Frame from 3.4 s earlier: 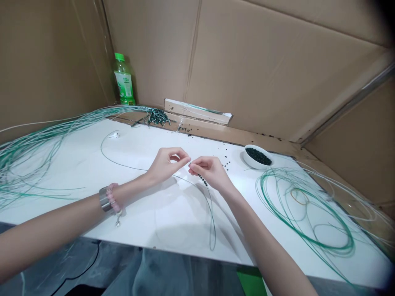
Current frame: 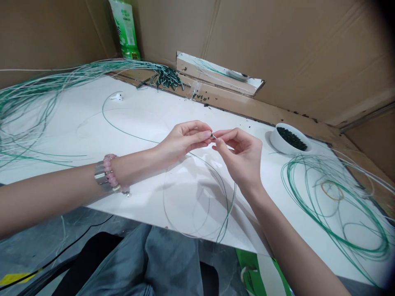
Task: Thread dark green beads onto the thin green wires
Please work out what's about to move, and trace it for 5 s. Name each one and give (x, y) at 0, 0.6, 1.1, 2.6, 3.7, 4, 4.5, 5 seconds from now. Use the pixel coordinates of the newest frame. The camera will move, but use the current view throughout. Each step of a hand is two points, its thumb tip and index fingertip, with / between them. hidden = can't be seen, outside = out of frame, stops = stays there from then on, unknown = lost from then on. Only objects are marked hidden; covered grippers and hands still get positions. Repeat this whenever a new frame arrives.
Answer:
thin green and white wire strand with beads: (235, 188) (235, 190) (234, 189) (231, 189) (219, 182) (223, 183) stops
dark green bead: (212, 133) (212, 136) (212, 137) stops
left hand: (216, 134)/(211, 135) (214, 135)/(212, 136) (214, 135)/(212, 137) (214, 141)/(214, 141) (215, 144)/(212, 144) (211, 145)/(211, 147) (212, 143)/(212, 143) (214, 141)/(212, 141)
right hand: (217, 141)/(217, 146) (216, 142)/(217, 146) (216, 143)/(217, 146) (215, 142)/(216, 147) (217, 149)/(214, 149) (218, 149)/(213, 149) (218, 147)/(213, 147) (218, 143)/(216, 145)

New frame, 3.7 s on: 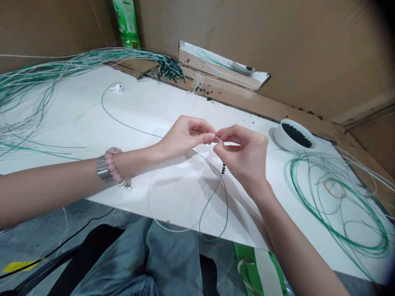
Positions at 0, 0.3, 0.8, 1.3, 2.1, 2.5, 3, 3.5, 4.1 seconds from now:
thin green and white wire strand with beads: (222, 178) (226, 179) (226, 178) (227, 178) (227, 178) (227, 177) (218, 171) stops
left hand: (219, 138)/(216, 139) (215, 139)/(215, 141) (216, 137)/(216, 138) (218, 135)/(216, 135) (219, 135)/(216, 136) (220, 134)/(215, 134) (219, 131)/(214, 131) stops
right hand: (220, 143)/(217, 143) (222, 143)/(217, 144) (222, 141)/(217, 141) (222, 138)/(221, 139) (221, 141)/(219, 141) (224, 139)/(224, 138) (223, 142)/(223, 142) (222, 143)/(221, 141) (220, 143)/(219, 142)

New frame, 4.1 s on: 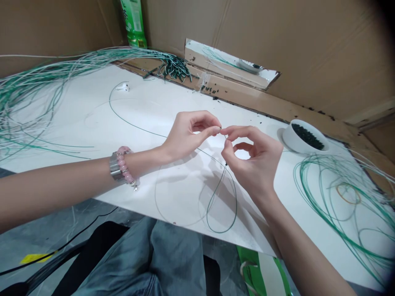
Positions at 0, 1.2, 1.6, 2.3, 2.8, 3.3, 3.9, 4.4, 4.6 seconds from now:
thin green and white wire strand with beads: (224, 171) (237, 180) (234, 184) (237, 178) (231, 177) (235, 180) (237, 179) (233, 179) (232, 179)
left hand: (229, 130)/(220, 131) (229, 135)/(226, 135) (228, 136)/(226, 136) (229, 133)/(224, 134) (228, 134)/(224, 133) (229, 136)/(225, 136) (229, 137)/(226, 137) (228, 131)/(222, 136) (229, 134)/(222, 138)
right hand: (229, 144)/(228, 144) (241, 139)/(235, 146) (237, 140)/(234, 147) (233, 136)/(231, 140) (230, 139)/(228, 142) (231, 139)/(231, 142) (231, 138)/(229, 142) (225, 135)/(223, 138) (226, 136)/(224, 140)

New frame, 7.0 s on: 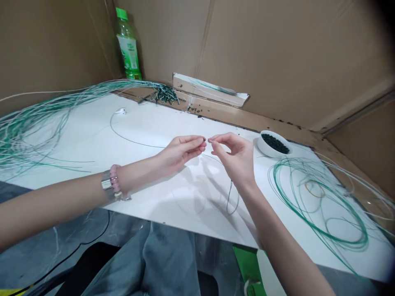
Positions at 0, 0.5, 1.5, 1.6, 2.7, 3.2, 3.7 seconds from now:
thin green and white wire strand with beads: (231, 187) (217, 188) (212, 187) (212, 187) (211, 191) (216, 189) (212, 189)
left hand: (206, 141)/(206, 142) (204, 144)/(207, 144) (204, 143)/(206, 146) (204, 143)/(205, 145) (204, 145)/(203, 148) (201, 146)/(201, 147) (198, 145)/(198, 148)
right hand: (212, 142)/(212, 145) (206, 147)/(207, 152) (205, 147)/(207, 153) (204, 147)/(206, 153) (206, 150)/(205, 151) (203, 148)/(203, 152) (204, 155)/(205, 156)

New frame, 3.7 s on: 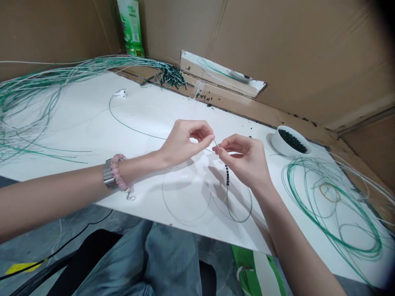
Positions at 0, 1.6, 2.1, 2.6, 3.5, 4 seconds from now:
thin green and white wire strand with beads: (227, 191) (242, 192) (239, 196) (235, 194) stops
right hand: (219, 151)/(220, 153) (239, 129)/(239, 133) (235, 136)/(230, 140) (225, 144)/(226, 145) stops

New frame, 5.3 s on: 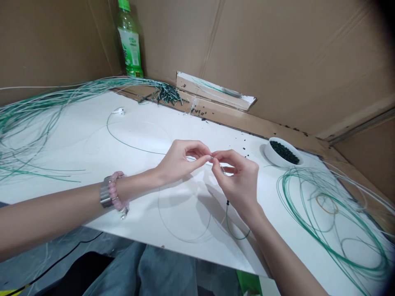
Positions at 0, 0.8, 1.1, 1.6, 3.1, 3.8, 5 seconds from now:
thin green and white wire strand with beads: (226, 210) (228, 210) (224, 211) (228, 205) (215, 209) (220, 210) (225, 201)
left hand: (211, 159)/(211, 160) (210, 158)/(211, 159) (208, 161)/(210, 162) (209, 158)/(209, 158) (209, 158)/(210, 160) (209, 159)/(211, 160) (214, 139)/(210, 144)
right hand: (214, 162)/(213, 164) (214, 162)/(214, 165) (216, 164)/(215, 168) (215, 157)/(214, 161) (217, 161)/(214, 165) (216, 160)/(211, 164) (215, 153)/(214, 157)

